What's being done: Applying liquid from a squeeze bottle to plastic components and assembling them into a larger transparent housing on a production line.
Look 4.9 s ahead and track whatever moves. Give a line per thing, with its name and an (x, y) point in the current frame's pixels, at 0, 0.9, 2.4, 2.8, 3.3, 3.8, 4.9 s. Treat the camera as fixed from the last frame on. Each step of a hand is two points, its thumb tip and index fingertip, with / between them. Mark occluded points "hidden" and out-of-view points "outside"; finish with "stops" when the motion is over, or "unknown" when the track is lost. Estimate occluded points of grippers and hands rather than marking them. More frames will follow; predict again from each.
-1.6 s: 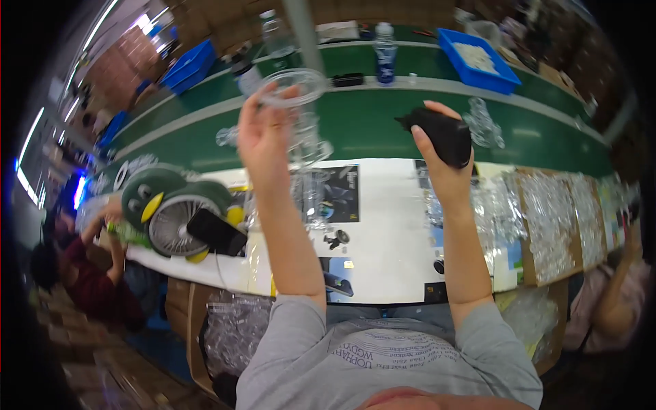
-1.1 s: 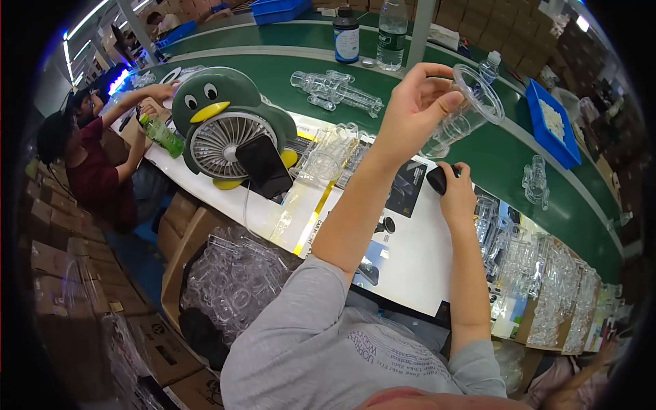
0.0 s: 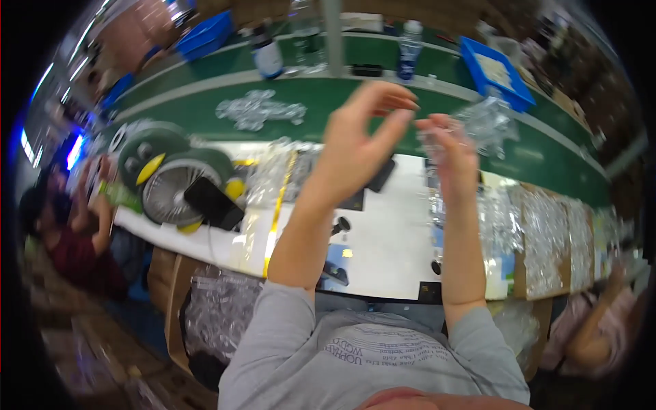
clear plastic part with round flange: (469, 129) (513, 144) (515, 142) (514, 141) (515, 142) (513, 142) (481, 107)
left hand: (405, 121)/(400, 106) (223, 208)/(203, 209) (218, 214)/(207, 211) (216, 214)/(204, 213) (218, 211)/(206, 211) (217, 207)/(204, 208) (369, 208)/(372, 200)
right hand: (436, 131)/(430, 117) (495, 142)/(479, 114) (495, 142)/(482, 113) (493, 141)/(479, 114) (494, 142)/(479, 114) (493, 142)/(479, 112) (463, 107)/(457, 103)

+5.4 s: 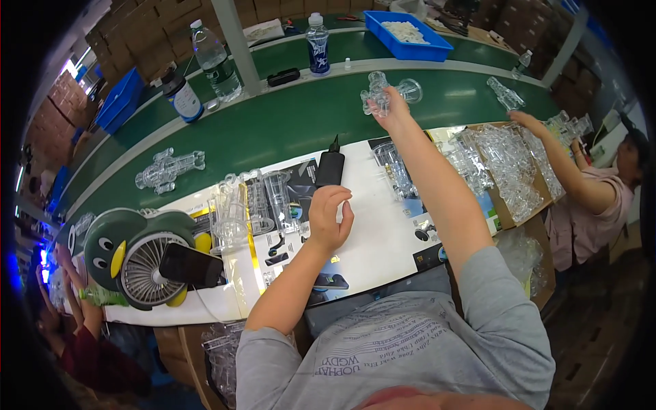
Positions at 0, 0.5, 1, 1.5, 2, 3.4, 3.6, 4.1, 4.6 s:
clear plastic part with round flange: (401, 94) (393, 85) (360, 195) (348, 241) (349, 217) stops
large clear plastic housing with side arms: (376, 95) (362, 83) (328, 162) (312, 178) (268, 187) (283, 188) (281, 188) (285, 186) (287, 187)
left hand: (346, 203)/(349, 194) (339, 194)/(336, 180) (314, 182)/(306, 165) (258, 176)/(278, 158) (223, 183)/(237, 154) (238, 181)/(255, 153) (237, 182)/(253, 153) (257, 178)/(255, 154) (254, 181)/(256, 155)
right hand: (384, 85)/(381, 89) (379, 84)/(372, 84) (360, 218)/(349, 189) (368, 228)/(352, 213) (369, 236)/(351, 220) (364, 230)/(348, 221) (364, 230)/(348, 221) (362, 226)/(349, 220) (363, 232)/(344, 212)

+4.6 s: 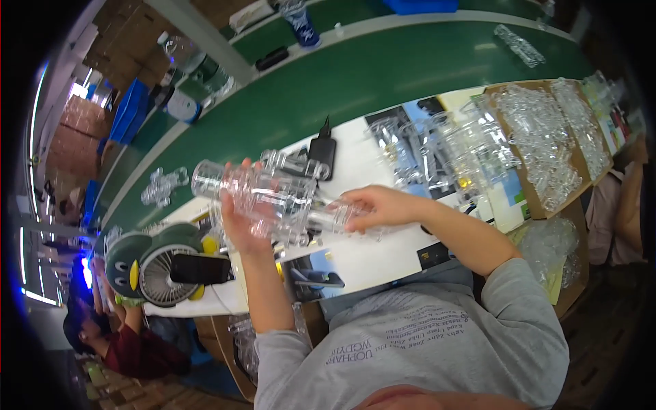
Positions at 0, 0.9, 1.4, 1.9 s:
clear plastic part with round flange: (336, 216) (336, 233) (330, 238) (332, 241)
large clear plastic housing with side arms: (259, 196) (284, 252) (285, 257) (292, 261)
left hand: (223, 198)/(228, 166) (231, 335)/(182, 210) (247, 325)/(201, 213) (268, 335)/(219, 219)
right hand: (348, 233)/(331, 208) (341, 244)/(333, 207) (342, 263)/(327, 230) (342, 263)/(327, 230)

